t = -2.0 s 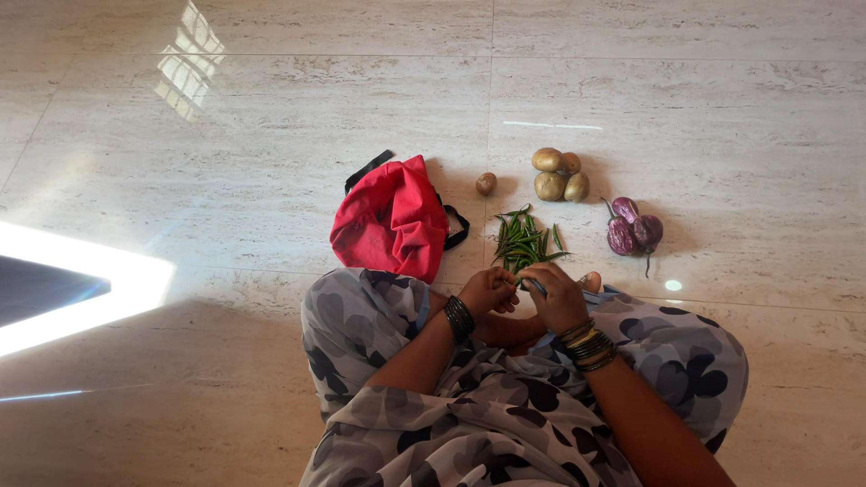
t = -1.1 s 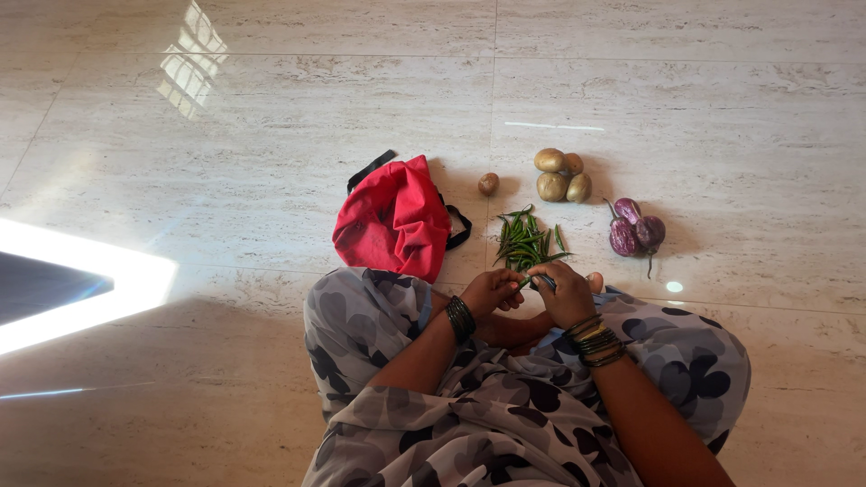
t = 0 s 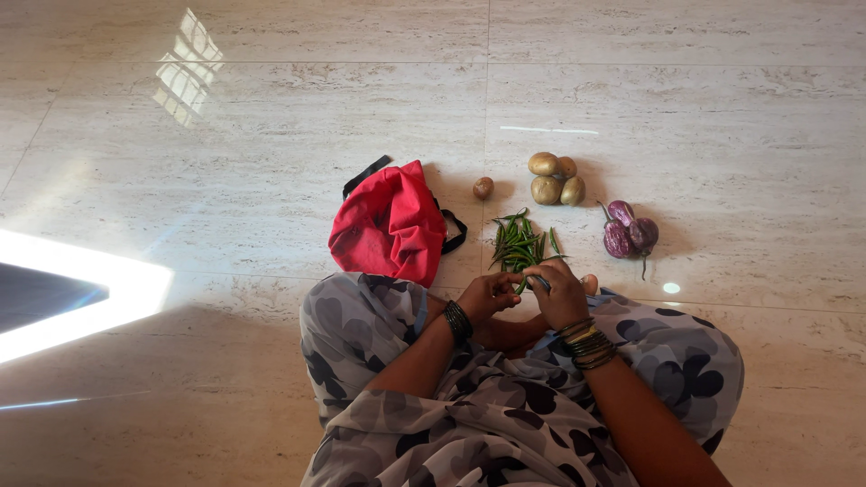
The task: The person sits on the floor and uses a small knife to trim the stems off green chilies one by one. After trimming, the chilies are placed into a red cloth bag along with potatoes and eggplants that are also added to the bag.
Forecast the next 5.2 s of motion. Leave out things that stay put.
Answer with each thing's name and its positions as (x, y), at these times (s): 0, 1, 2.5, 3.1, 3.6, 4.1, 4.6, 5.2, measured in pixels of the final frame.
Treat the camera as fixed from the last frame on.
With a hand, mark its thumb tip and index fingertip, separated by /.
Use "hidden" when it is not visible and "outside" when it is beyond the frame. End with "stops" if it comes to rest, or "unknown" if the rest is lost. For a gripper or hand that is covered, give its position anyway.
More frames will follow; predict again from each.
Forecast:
left hand: (518, 299)/(521, 280) (515, 290)/(519, 276) (515, 293)/(525, 279) (509, 284)/(517, 282) (506, 278)/(513, 279) (504, 274)/(507, 273) (508, 278)/(511, 280) (510, 299)/(506, 293)

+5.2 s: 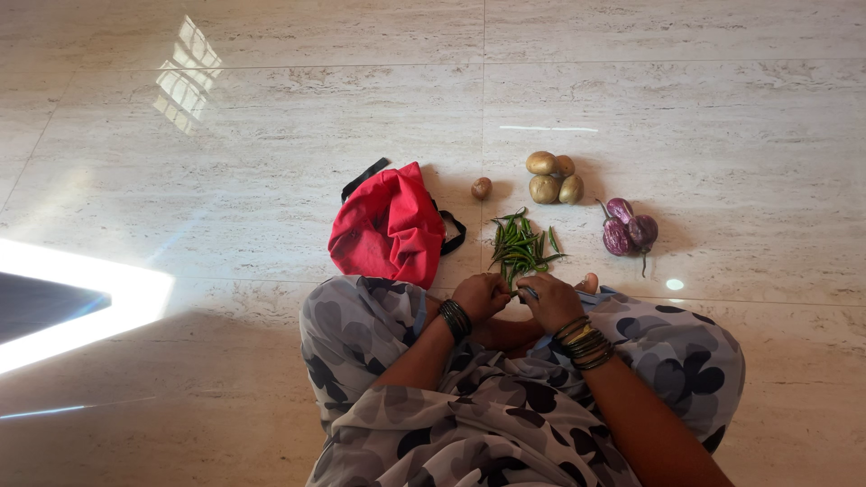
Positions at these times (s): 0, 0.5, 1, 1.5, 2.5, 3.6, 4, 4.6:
small dark blue cloth: (529, 292) (536, 281) (527, 287) (546, 276) (519, 295) (521, 294) (536, 281) (523, 287)
left hand: (506, 299)/(502, 294) (510, 288)/(516, 276) (513, 291)/(518, 276) (514, 291)/(519, 276) (508, 290)/(519, 275) (508, 297)/(517, 281) stops
right hand: (520, 293)/(521, 284) (523, 278)/(532, 265) (515, 288)/(515, 271) (536, 273)/(537, 259) (515, 297)/(510, 281) (517, 295)/(513, 278) (530, 279)/(528, 265) (516, 290)/(516, 267)

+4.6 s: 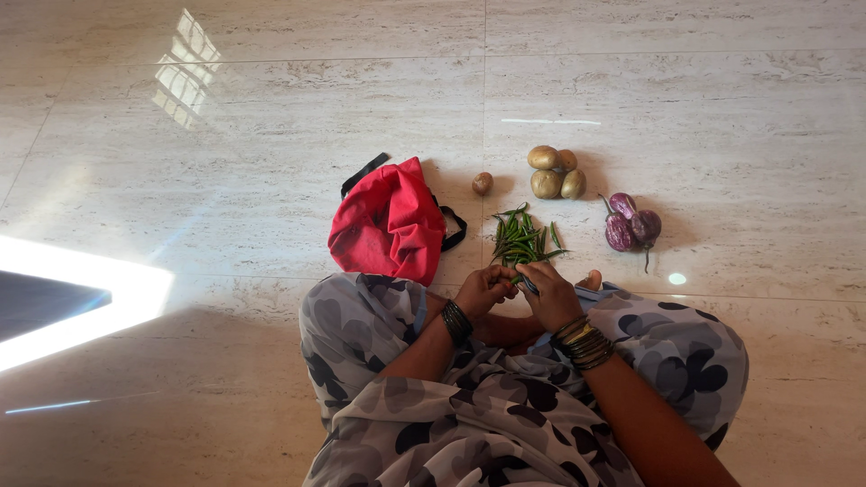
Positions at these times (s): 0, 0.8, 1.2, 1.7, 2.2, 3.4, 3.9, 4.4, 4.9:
small dark blue cloth: (526, 284) (547, 276) (525, 290) (530, 285) (526, 290) (549, 274) (535, 282) (528, 290) (542, 285)
right hand: (519, 287)/(519, 264) (535, 274)/(537, 264) (518, 290)/(515, 273) (526, 285)/(521, 271) (521, 292)/(517, 278) (538, 272)/(540, 261) (526, 282)/(524, 271) (519, 291)/(519, 278) (529, 283)/(529, 272)

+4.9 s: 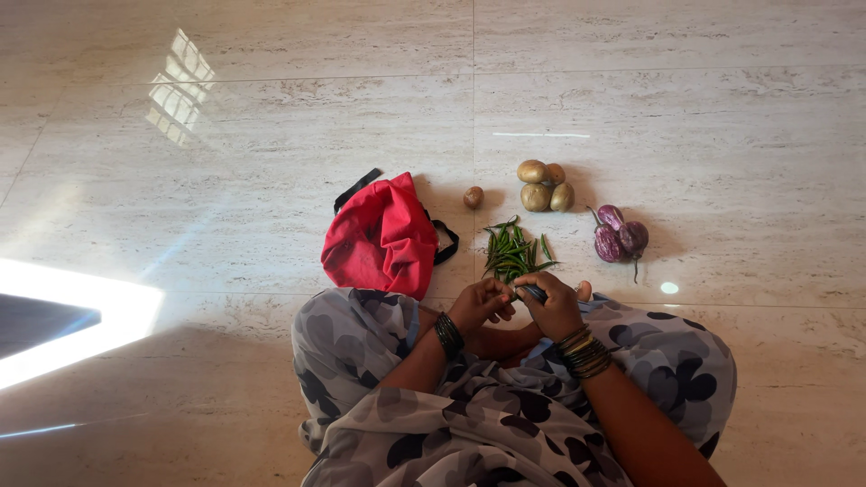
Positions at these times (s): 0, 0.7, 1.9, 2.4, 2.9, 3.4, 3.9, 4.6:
small dark blue cloth: (532, 294) (528, 302) (529, 294) (515, 303) (514, 308) (534, 292) (530, 297) (526, 301)
left hand: (507, 298)/(509, 295) (505, 307)/(503, 296) (511, 318)/(510, 305) (507, 315)/(508, 301) (508, 317)/(508, 299) (509, 314)/(511, 296) (504, 314)/(510, 302) (497, 304)/(503, 303)
right hand: (520, 292)/(519, 280) (515, 299)/(514, 288) (520, 291)/(521, 281) (508, 302)/(509, 290) (507, 308)/(506, 296) (526, 289)/(527, 279) (522, 296)/(523, 283) (518, 302)/(514, 288)

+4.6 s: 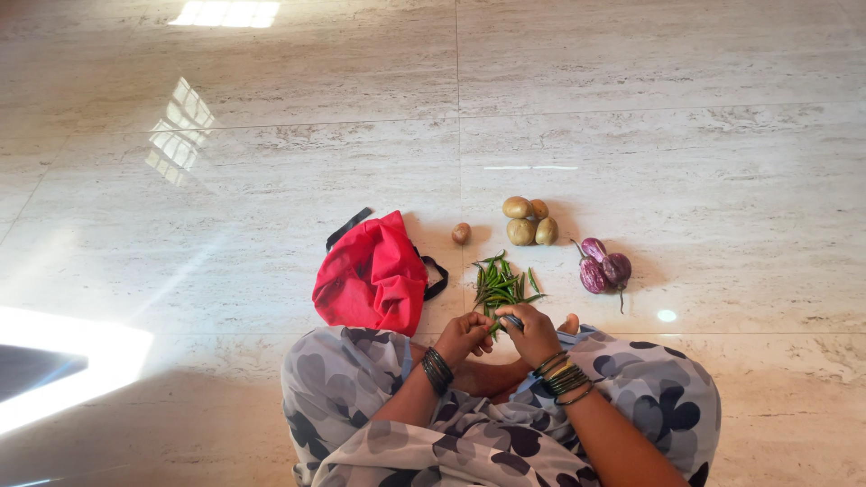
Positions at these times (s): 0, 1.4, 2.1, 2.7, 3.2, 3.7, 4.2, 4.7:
red cloth bag: (371, 277) (371, 277) (371, 277) (398, 276) (389, 270) (406, 270) (411, 261) (407, 279)
small dark blue cloth: (511, 322) (505, 316) (558, 304) (550, 315) (544, 314) (529, 321) (490, 330) (456, 338)
left hand: (485, 326)/(491, 325) (488, 321)/(490, 315) (485, 261)/(479, 262) (414, 285)/(421, 270) (394, 258)/(384, 233) (366, 251)/(357, 239) (369, 250)/(360, 226) (395, 281)/(390, 276)
right hand: (504, 323)/(500, 309) (499, 316)/(497, 305) (551, 291)/(551, 285) (542, 301)/(540, 294) (535, 301)/(533, 294) (518, 310)/(516, 305) (465, 340)/(446, 314) (456, 343)/(441, 317)

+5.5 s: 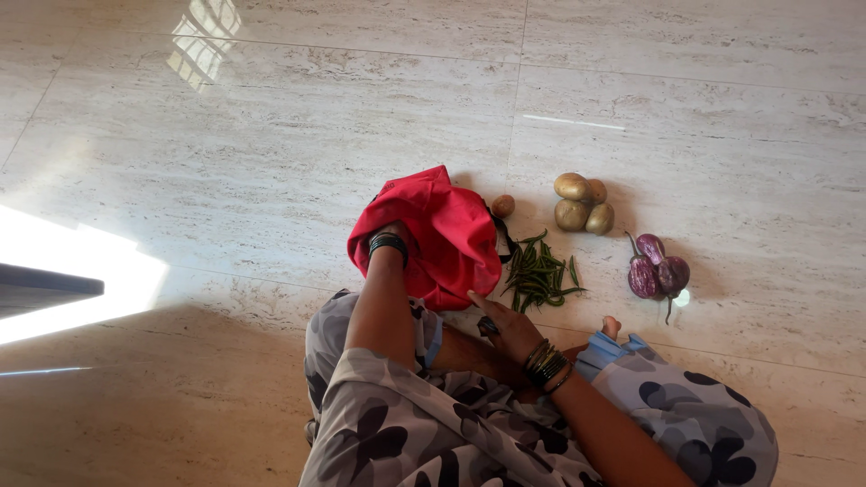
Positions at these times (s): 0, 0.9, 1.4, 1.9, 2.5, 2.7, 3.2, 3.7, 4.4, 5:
small dark blue cloth: (487, 326) (579, 305) (538, 311) (564, 301) (534, 310) (540, 309) (549, 304) (561, 300) (548, 303) (560, 298)
green chili: hidden (523, 269) (527, 288) (534, 298) (524, 297) (526, 298) (535, 298) (529, 286) (532, 297) (527, 288)
left hand: (404, 229)/(399, 225) (512, 282)/(511, 273) (520, 291)/(524, 286) (525, 299)/(525, 294) (518, 295)/(522, 289) (521, 297)/(521, 293) (528, 307)/(520, 295) (520, 293)/(517, 287) (526, 297)/(529, 296) (519, 293)/(518, 292)
right hand: (482, 333)/(473, 291) (566, 298)/(570, 278) (537, 311)/(530, 292) (556, 297)/(555, 282) (537, 312)/(529, 293) (541, 309)/(533, 290) (544, 307)/(545, 291) (556, 299)/(555, 283) (543, 305)/(538, 290) (556, 297)/(555, 282)

